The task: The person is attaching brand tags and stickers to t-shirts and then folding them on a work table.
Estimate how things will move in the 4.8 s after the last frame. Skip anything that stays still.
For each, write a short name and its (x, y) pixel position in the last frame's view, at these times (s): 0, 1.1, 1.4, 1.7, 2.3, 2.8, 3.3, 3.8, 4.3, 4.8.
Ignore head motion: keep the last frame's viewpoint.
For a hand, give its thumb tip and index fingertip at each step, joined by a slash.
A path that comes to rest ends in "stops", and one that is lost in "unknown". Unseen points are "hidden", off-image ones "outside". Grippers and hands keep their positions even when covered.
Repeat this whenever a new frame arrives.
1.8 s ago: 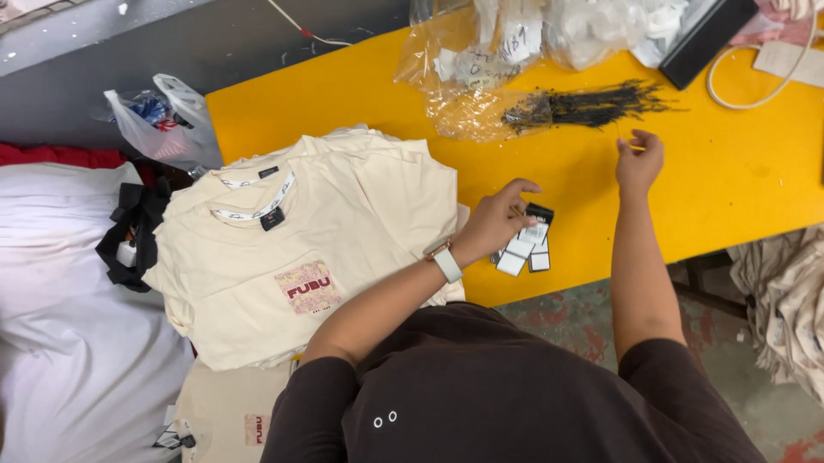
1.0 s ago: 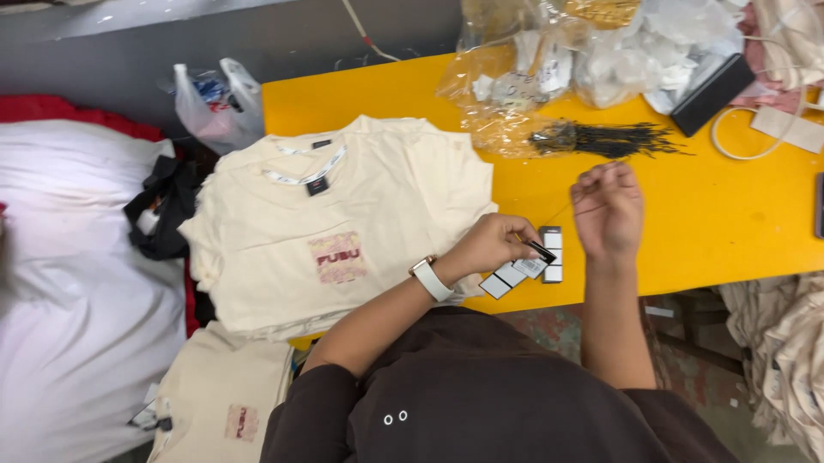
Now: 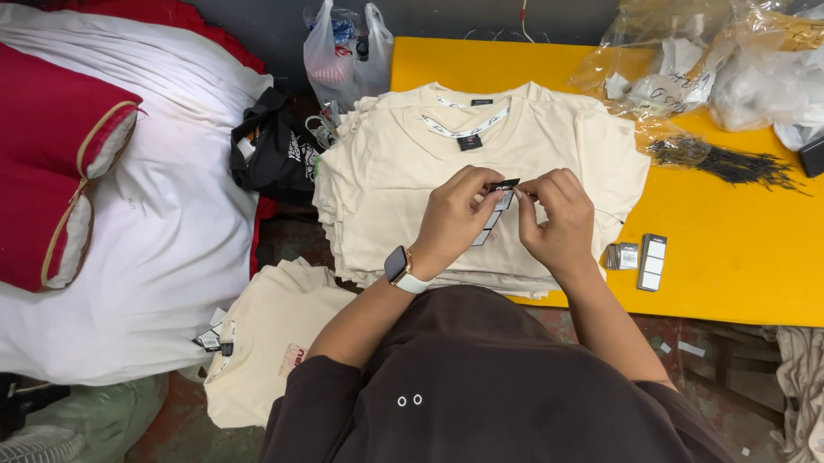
bunch of black and white hang tags: (494, 210) (477, 211) (473, 212) (473, 212) (473, 212) (495, 196) (481, 194) (468, 191) (467, 193) (465, 199)
thin black tag string: (520, 189) (489, 184) (496, 145) (503, 156) (497, 152) (489, 152) (462, 136) (467, 140) (466, 142) (461, 158)
left hand: (499, 193)/(501, 178) (487, 213)/(488, 211) (468, 164)/(469, 145) (469, 143)/(470, 144) (470, 145)/(470, 144) (497, 210)/(506, 214) (500, 198)/(502, 198) (464, 150)/(463, 148) (464, 151)/(463, 149) (460, 160)/(465, 161)
right hand: (520, 186)/(519, 192) (501, 171)/(501, 164) (499, 130)/(495, 123) (498, 140)/(496, 124) (491, 143)/(479, 117) (490, 143)/(486, 121) (450, 131)/(449, 126) (467, 133)/(463, 122) (466, 131)/(461, 124) (455, 150)/(448, 145)

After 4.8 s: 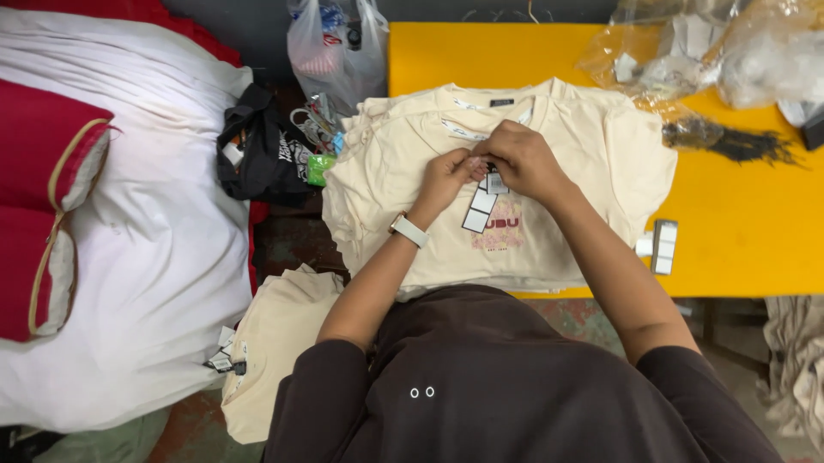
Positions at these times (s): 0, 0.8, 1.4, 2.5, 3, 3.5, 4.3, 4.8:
cream FUBU t-shirt: (496, 193) (502, 193) (495, 255) (455, 429) (341, 411) (420, 423) (326, 440) (253, 359)
left hand: (479, 159)/(484, 159) (353, 258)/(354, 256) (276, 377)/(248, 383) outside outside outside outside outside
right hand: (482, 155)/(476, 151) (634, 239)/(654, 247) (699, 161)/(706, 151) (493, 343)/(485, 341) (407, 287)/(394, 289) (457, 324)/(433, 328) (318, 329)/(298, 336) (329, 290)/(315, 301)

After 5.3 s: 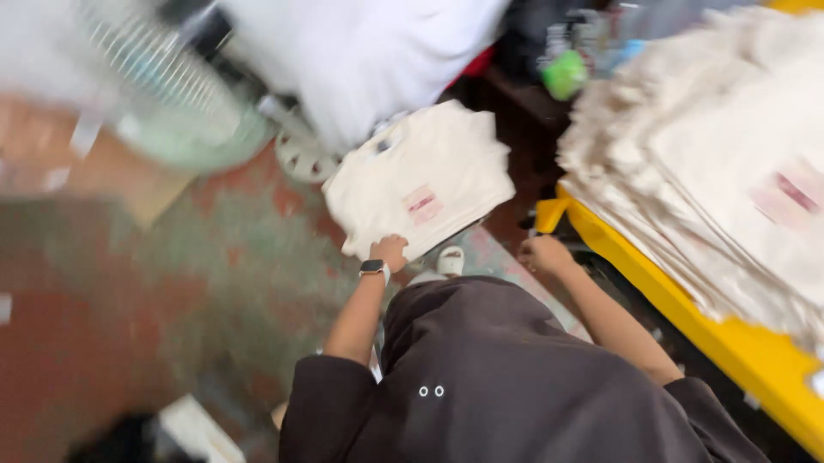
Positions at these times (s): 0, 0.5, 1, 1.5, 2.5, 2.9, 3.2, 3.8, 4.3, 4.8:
left hand: (409, 257)/(410, 245) (666, 198)/(678, 197) outside outside outside outside outside outside outside outside
right hand: (524, 259)/(524, 260) (781, 339)/(790, 344) (817, 349)/outside outside outside outside outside outside outside outside

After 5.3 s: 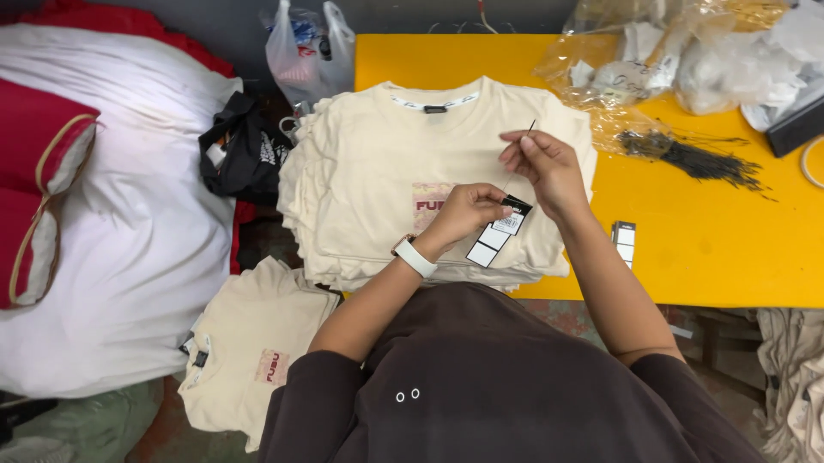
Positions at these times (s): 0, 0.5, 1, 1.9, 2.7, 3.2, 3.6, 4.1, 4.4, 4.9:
small FUBU barcode tag: (512, 215) (462, 179) (458, 168) hidden (444, 152) (444, 152) (444, 152) (451, 146) (451, 149) (436, 131)
long tag with three white stickers: (494, 237) (455, 202) (453, 192) (417, 158) (455, 180) (455, 180) (455, 180) (467, 159) (457, 184) (443, 163)
thin black tag string: (528, 134) (487, 166) (478, 162) (463, 169) (465, 122) (462, 125) (462, 124) (448, 118) (424, 117) (429, 112)
left hand: (510, 211)/(510, 197) (458, 176)/(459, 158) (456, 166)/(455, 151) (451, 168)/(453, 175) (425, 121)/(432, 111) (435, 113)/(434, 115) (436, 117)/(436, 116) (466, 177)/(487, 182) (473, 173)/(486, 176) (414, 140)/(414, 123)
right hand: (527, 139)/(510, 134) (487, 164)/(489, 157) (477, 157)/(473, 157) (464, 169)/(458, 163) (463, 114)/(462, 99) (456, 116)/(459, 103) (455, 123)/(456, 86) (451, 120)/(449, 98) (423, 113)/(423, 106) (419, 101)/(417, 97)

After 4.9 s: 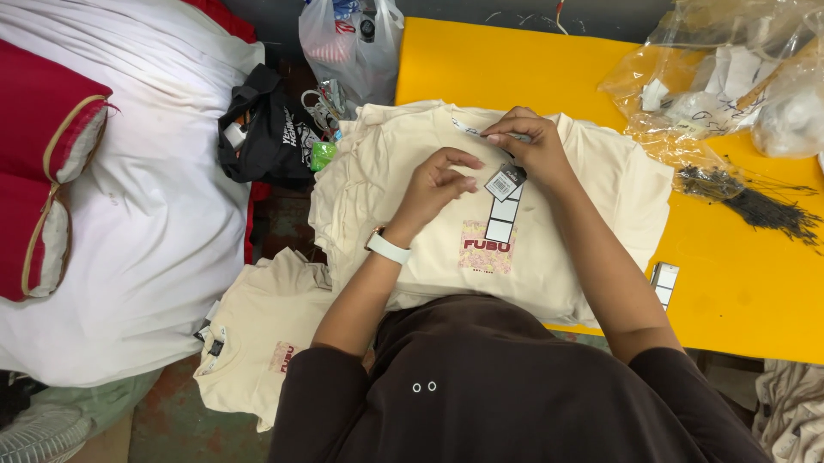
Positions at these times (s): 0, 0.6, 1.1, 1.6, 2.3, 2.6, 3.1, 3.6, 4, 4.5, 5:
cream FUBU t-shirt: (496, 212) (496, 212) (496, 212) (496, 212) (496, 212) (496, 212) (496, 212) (496, 220) (528, 240) (398, 379) (370, 384)
small FUBU barcode tag: (505, 181) (502, 185) (489, 178) (486, 182) (478, 187) (481, 195) (491, 210) (499, 220) (518, 306) hidden hidden
long tag with three white stickers: (503, 210) (502, 207) (497, 203) (496, 208) (488, 218) (491, 226) (493, 236) (499, 238) (520, 293) hidden hidden
thin black tag string: (489, 141) (502, 145) (484, 154) (487, 156) (481, 164) (480, 171) (475, 160) (479, 170) hidden hidden hidden
left hand: (477, 185)/(479, 166) (507, 174)/(506, 167) (479, 156)/(480, 152) (481, 157)/(481, 155) (475, 168)/(472, 180) (472, 176)/(471, 187) (407, 154)/(410, 144) (363, 266)/(358, 268) (301, 315)/(274, 318) outside outside
right hand: (486, 138)/(484, 133) (493, 136)/(492, 133) (487, 146)/(488, 146) (489, 145)/(489, 147) (493, 157)/(481, 164) (492, 169)/(477, 174) (579, 225)/(599, 203) (619, 301)/(626, 307) (801, 252)/outside (593, 304)/(586, 296) (481, 373)/(482, 367)

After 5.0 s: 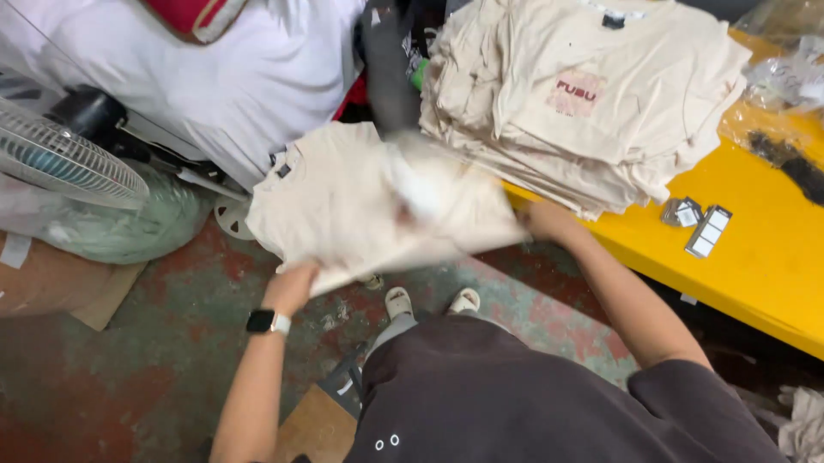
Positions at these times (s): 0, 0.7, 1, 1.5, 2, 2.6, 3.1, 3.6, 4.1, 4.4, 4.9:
cream FUBU t-shirt: (412, 219) (377, 239) (311, 135) (389, 279) (349, 244) (279, 159) (321, 187) stops
cream FUBU t-shirt: (592, 84) (592, 84) (592, 84) (592, 84) (592, 84) (592, 84) (592, 84) (592, 84) (592, 84) outside outside
left hand: (305, 273)/(308, 272) (255, 296)/(259, 288) (54, 265)/(77, 237) (257, 332)/(266, 329) (204, 331)/(212, 323) (213, 285)/(219, 274) (323, 289)/(320, 289) (412, 256)/(415, 256) (489, 184)/(499, 163) (474, 107)/(487, 101) outside
right hand: (526, 214)/(525, 218) (494, 169)/(485, 166) (530, 25)/(528, 27) (458, 189)/(449, 186) (425, 152)/(413, 138) (378, 92)/(367, 102) (428, 258)/(430, 254) (442, 303)/(441, 300) (522, 248)/(518, 252) (538, 159)/(558, 126) (801, 51)/(790, 27)

